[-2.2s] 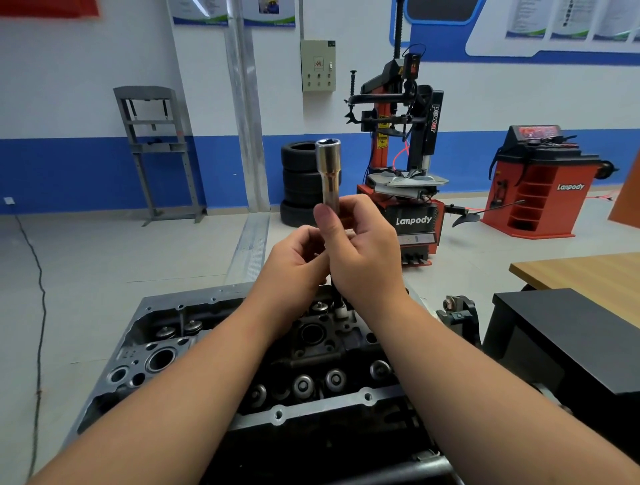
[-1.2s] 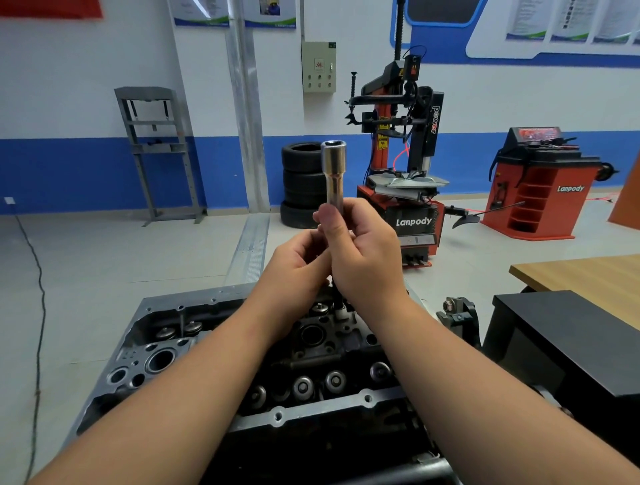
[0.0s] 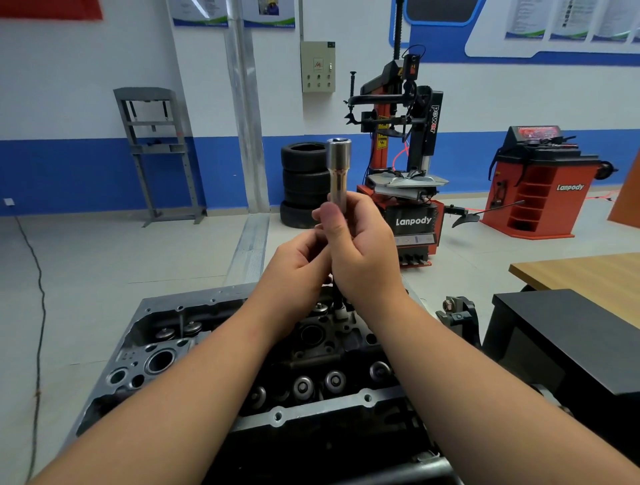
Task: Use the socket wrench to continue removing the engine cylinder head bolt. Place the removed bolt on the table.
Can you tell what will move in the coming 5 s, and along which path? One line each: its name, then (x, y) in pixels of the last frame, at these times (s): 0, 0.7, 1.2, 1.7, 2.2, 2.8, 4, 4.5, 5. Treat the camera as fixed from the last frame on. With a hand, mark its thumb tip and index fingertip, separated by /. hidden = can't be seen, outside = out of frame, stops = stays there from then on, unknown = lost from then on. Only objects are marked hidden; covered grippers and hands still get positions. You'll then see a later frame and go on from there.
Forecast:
chrome socket extension bar with black bit: (338, 215) (328, 215) (336, 216) (322, 200) (268, 212) (267, 218) hidden hidden hidden
dark cylinder head bolt: hidden hidden hidden (339, 309) hidden hidden hidden outside hidden
left hand: (341, 235)/(352, 236) (339, 234)/(348, 231) (339, 236)/(356, 239) (329, 217)/(340, 224) (275, 210)/(290, 224) (274, 218)/(286, 236) unknown
right hand: (326, 202)/(323, 205) (322, 206)/(313, 215) (326, 202)/(311, 214) (357, 191)/(326, 203) (328, 281)/(332, 283) (330, 292)/(335, 286) unknown

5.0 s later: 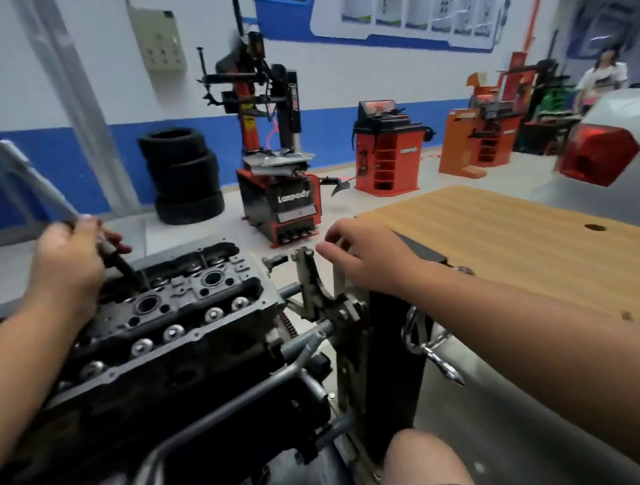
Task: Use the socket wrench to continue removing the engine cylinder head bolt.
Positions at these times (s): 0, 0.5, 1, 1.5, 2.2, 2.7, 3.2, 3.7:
chrome socket extension bar with black bit: hidden (20, 230) (32, 206) (61, 223) (72, 223) (53, 231) (59, 231) (56, 235)

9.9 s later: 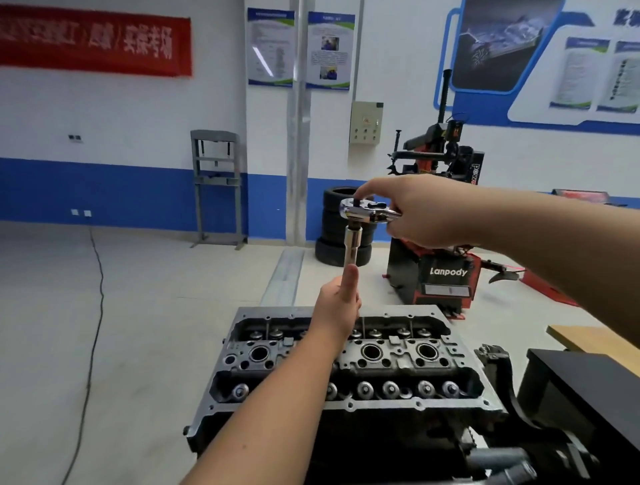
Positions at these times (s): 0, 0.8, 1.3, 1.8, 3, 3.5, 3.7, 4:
red-handled ratchet wrench: (425, 215) (424, 211) (414, 212) (414, 218) hidden hidden hidden (407, 209)
left hand: (360, 264)/(353, 299) (365, 241)/(359, 269) (366, 247)/(358, 270) (363, 245)/(358, 270) (365, 243)/(377, 271) unknown
right hand: (398, 214)/(347, 190) (384, 225)/(342, 195) (388, 208)/(344, 196) (386, 224)/(340, 199) unknown

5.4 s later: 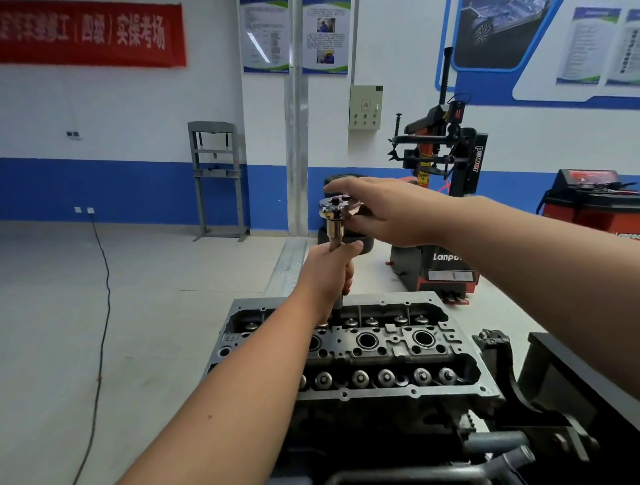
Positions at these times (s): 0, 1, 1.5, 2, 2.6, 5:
red-handled ratchet wrench: (390, 209) (420, 206) (472, 179) hidden hidden hidden
right hand: (343, 220)/(326, 190) (370, 211)/(336, 195) (412, 176)/(371, 157) unknown

